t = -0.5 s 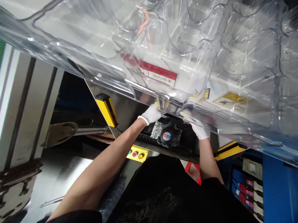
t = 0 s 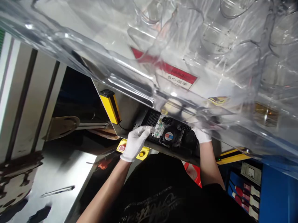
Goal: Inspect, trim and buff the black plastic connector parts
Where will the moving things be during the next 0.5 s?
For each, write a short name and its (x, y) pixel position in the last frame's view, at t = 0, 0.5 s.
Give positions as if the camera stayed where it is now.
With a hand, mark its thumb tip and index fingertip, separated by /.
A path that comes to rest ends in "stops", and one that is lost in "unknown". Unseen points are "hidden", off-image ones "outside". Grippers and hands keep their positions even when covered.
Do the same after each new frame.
left hand: (152, 129)/(152, 129) (153, 135)/(153, 136)

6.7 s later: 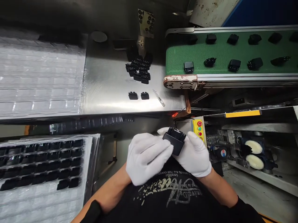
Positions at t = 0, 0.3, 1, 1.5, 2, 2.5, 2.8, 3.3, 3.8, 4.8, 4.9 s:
black plastic connector: (175, 141) (174, 136) (199, 137) (191, 141) (122, 103) (173, 128) (205, 144) (238, 166) (236, 184) (230, 180) (230, 180)
right hand: (186, 130)/(160, 132) (173, 143)/(164, 132) (198, 141)/(189, 132) (188, 145)/(187, 146) (182, 142)/(181, 140) (231, 169)/(228, 169) (227, 154)/(224, 150) (235, 167)/(233, 163) (235, 183)/(232, 180) (228, 177)/(225, 175) (227, 177)/(225, 175)

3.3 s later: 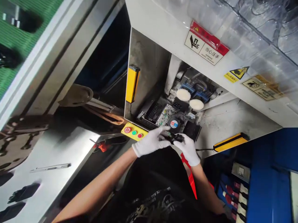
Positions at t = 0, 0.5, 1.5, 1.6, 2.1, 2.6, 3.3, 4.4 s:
black plastic connector: (175, 138) (191, 148) (187, 147) (187, 147) (187, 148) (168, 141) outside outside
black plastic connector: (180, 105) (177, 103) (176, 103) (177, 102) (183, 102) (104, 142) hidden hidden
left hand: (171, 138)/(169, 124) (181, 113)/(182, 110) (178, 110)/(182, 109) (177, 110)/(182, 109) (183, 109)/(188, 109) (113, 150)/(136, 130) unknown
right hand: (173, 142)/(174, 135) (188, 150)/(187, 146) (182, 148)/(183, 145) (182, 148)/(183, 145) (181, 150)/(183, 146) (164, 144)/(165, 141) outside outside

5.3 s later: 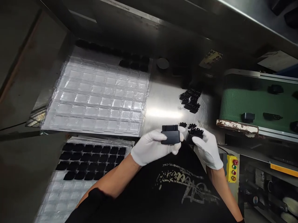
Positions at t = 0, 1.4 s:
black plastic connector: (195, 136) (178, 132)
black plastic connector: (170, 134) (151, 131)
left hand: (169, 137)/(184, 132) (162, 132)/(166, 125)
right hand: (190, 137)/(189, 133) (173, 133)/(174, 126)

